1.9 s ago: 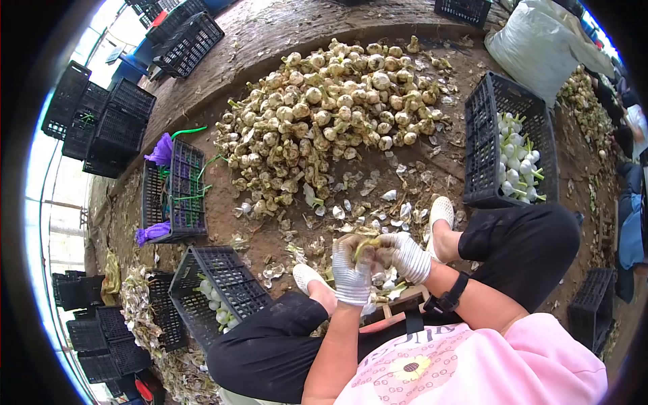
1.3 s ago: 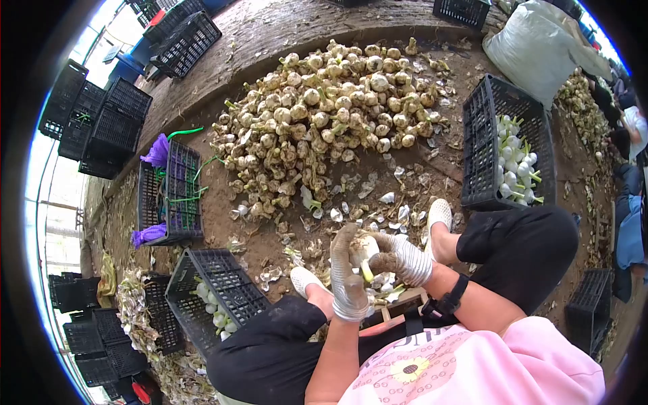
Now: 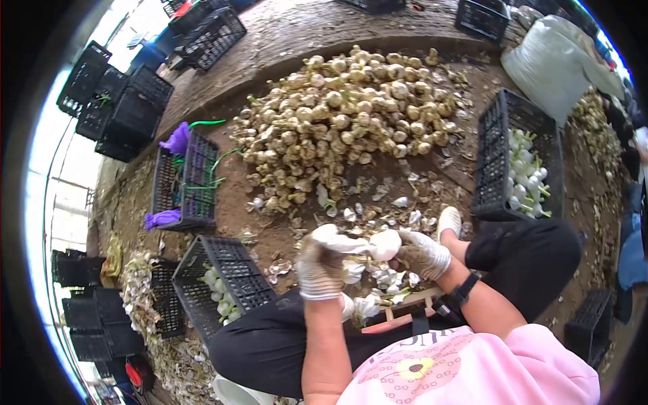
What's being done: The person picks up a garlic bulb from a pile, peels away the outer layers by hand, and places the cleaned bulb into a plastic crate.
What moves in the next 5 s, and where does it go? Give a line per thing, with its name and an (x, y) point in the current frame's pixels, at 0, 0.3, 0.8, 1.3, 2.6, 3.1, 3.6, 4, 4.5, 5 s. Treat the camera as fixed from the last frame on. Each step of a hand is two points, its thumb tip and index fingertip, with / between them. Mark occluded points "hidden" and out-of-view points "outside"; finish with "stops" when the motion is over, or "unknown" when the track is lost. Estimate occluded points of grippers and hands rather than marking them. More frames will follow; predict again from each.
garlic bulb: (385, 244) (396, 235) (482, 194) hidden hidden hidden hidden hidden hidden hidden
garlic bulb: hidden hidden hidden hidden (386, 239) (383, 245) (364, 254) (371, 237) (353, 249) (387, 237)
left hand: (315, 236)/(324, 231) (358, 248)/(348, 236) (369, 233)/(369, 233) (346, 133)/(332, 123) (398, 263)/(373, 231) (391, 254)/(380, 231) (336, 231)/(362, 233) (381, 240)/(364, 225) (321, 248)/(351, 228) (377, 246)/(374, 239)
right hand: (393, 253)/(378, 242) (407, 241)/(388, 230) (482, 202)/(461, 196) (405, 217)/(395, 217) (394, 220)/(393, 224) (398, 235)/(390, 233) (383, 262)/(374, 251) (392, 239)/(384, 228) (383, 257)/(379, 231) (387, 251)/(388, 229)

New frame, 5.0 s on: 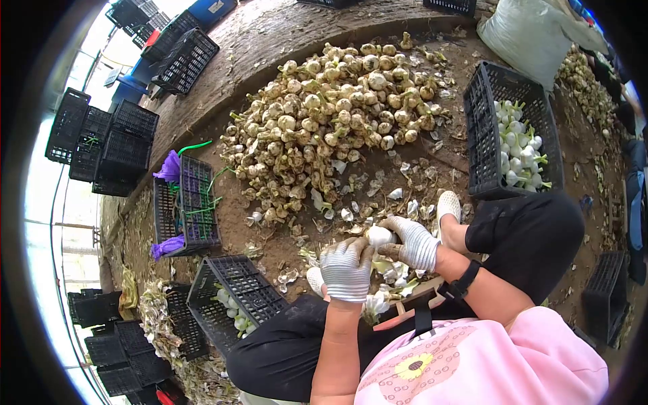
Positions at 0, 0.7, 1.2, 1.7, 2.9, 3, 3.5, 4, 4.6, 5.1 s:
garlic bulb: (378, 237) (380, 246) (380, 237) (381, 244) (378, 235) (379, 240) (397, 210) (393, 223) (421, 196) hidden
left hand: (369, 248)/(364, 242) (334, 246)/(337, 243) (377, 247)/(365, 237) (353, 245)/(349, 243) (378, 249)/(371, 252) (376, 251)/(370, 256) (367, 253)/(359, 248) (396, 244)/(391, 239) (364, 241)/(365, 231) (340, 196)/(333, 191)
right hand: (380, 251)/(379, 229) (390, 242)/(372, 232) (395, 229)/(373, 222) (406, 234)/(369, 226) (384, 235)/(377, 223) (382, 240)/(375, 228) (411, 204)/(391, 206) (404, 216)/(389, 216) (445, 184)/(423, 183) (393, 207)/(384, 214)

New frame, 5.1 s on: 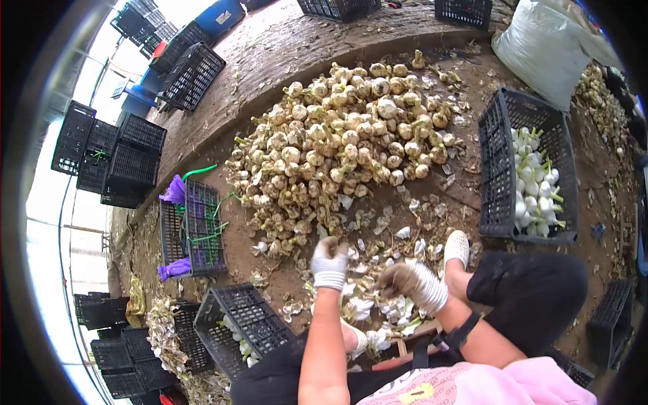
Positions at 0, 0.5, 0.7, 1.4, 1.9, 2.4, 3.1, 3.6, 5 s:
garlic bulb: hidden hidden (329, 161) (375, 308) (370, 302) (315, 322) (394, 298) (412, 270) (365, 320)
left hand: (342, 246)/(336, 240) (326, 157)/(310, 146) (337, 166)/(327, 157) (381, 312)/(368, 298) (370, 317)/(350, 299) (310, 332)/(326, 309) (400, 304)/(392, 273) (396, 261)/(402, 252) (339, 321)/(342, 317)
right hand: (394, 275)/(385, 278) (395, 261)/(390, 261) (395, 255)/(396, 247) (386, 291)/(380, 288) (378, 291)/(374, 279) (383, 313)/(383, 311) (408, 284)/(403, 277) (424, 262)/(422, 255) (381, 320)/(374, 308)

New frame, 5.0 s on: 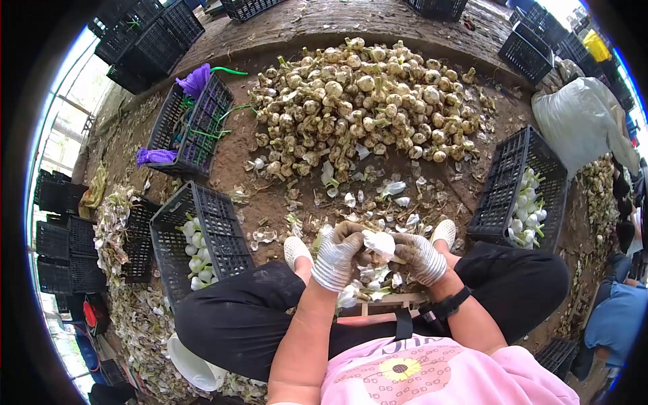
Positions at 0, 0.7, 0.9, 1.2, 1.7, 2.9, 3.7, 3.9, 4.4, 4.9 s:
garlic bulb: (380, 244) (390, 223) (392, 225) (397, 238) (282, 216) hidden hidden hidden hidden hidden
garlic bulb: hidden hidden hidden hidden hidden (344, 161) (381, 242) (378, 239) (362, 243) (382, 224)
left hand: (359, 232)/(362, 231) (381, 238)/(377, 221) (375, 233)/(375, 221) (339, 203)/(346, 213) (269, 222)/(273, 207) (341, 155)/(339, 153) (389, 256)/(380, 225) (379, 251)/(383, 227) (380, 251)/(366, 228) (378, 233)/(355, 211)
right hand: (393, 251)/(384, 240) (399, 234)/(394, 219) (394, 237)/(397, 219) (414, 241)/(390, 229) (386, 229)/(379, 229) (384, 214)/(387, 203) (393, 226)/(389, 227) (393, 227)/(386, 223) (378, 251)/(374, 244) (395, 228)/(394, 219)

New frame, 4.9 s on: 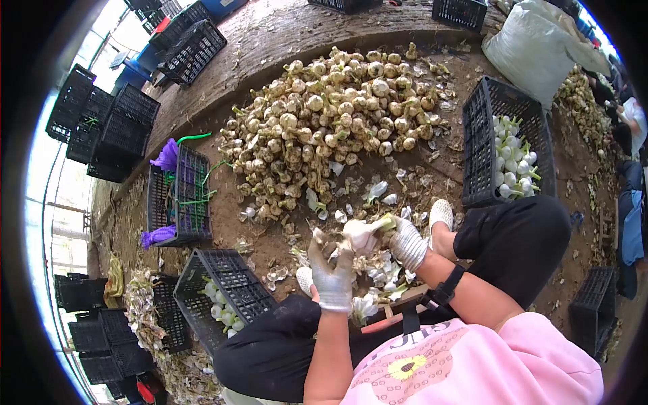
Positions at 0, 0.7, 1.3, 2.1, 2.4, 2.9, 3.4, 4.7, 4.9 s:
garlic bulb: (360, 236) (327, 259) (363, 249) (375, 242) (293, 251) hidden hidden hidden hidden
left hand: (351, 249)/(328, 234) (287, 261)/(318, 240) (345, 248)/(343, 247) (350, 264)/(326, 240) (297, 257)/(288, 243) (260, 218)/(254, 220) (269, 192)/(264, 194) (321, 242)/(312, 244) (294, 223)/(283, 227)
right hand: (373, 236)/(370, 228) (370, 253)/(367, 228) (366, 262)/(362, 242) (391, 214)/(364, 240) (365, 236)/(353, 241) (359, 239)/(354, 239) (376, 223)/(374, 227) (382, 212)/(377, 213) (374, 221)/(370, 221)

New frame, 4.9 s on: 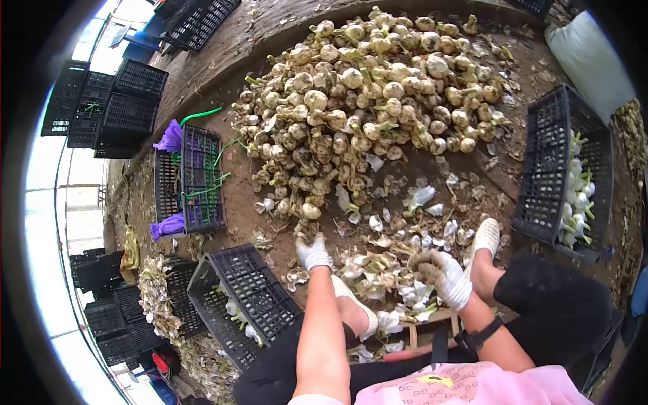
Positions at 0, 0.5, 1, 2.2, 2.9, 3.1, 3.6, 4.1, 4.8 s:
garlic bulb: (311, 211) (337, 218) (404, 293) (409, 314) (409, 321) (417, 298) (408, 315) (413, 314) (415, 310)
left hand: (320, 232)/(307, 233) (333, 205)/(328, 207) (401, 305)/(391, 271) (401, 324)/(393, 294) (419, 368)/(382, 300) (401, 329)/(385, 307) (378, 305)/(378, 303) (396, 318)/(396, 314) (402, 319)/(396, 317)
right hand: (422, 266)/(416, 263) (419, 264)/(414, 261) (431, 270)/(426, 268) (418, 316)/(411, 305) (409, 335)/(401, 297) (414, 318)/(412, 287) (411, 333)/(406, 302) (413, 322)/(414, 297) (411, 323)/(413, 289)

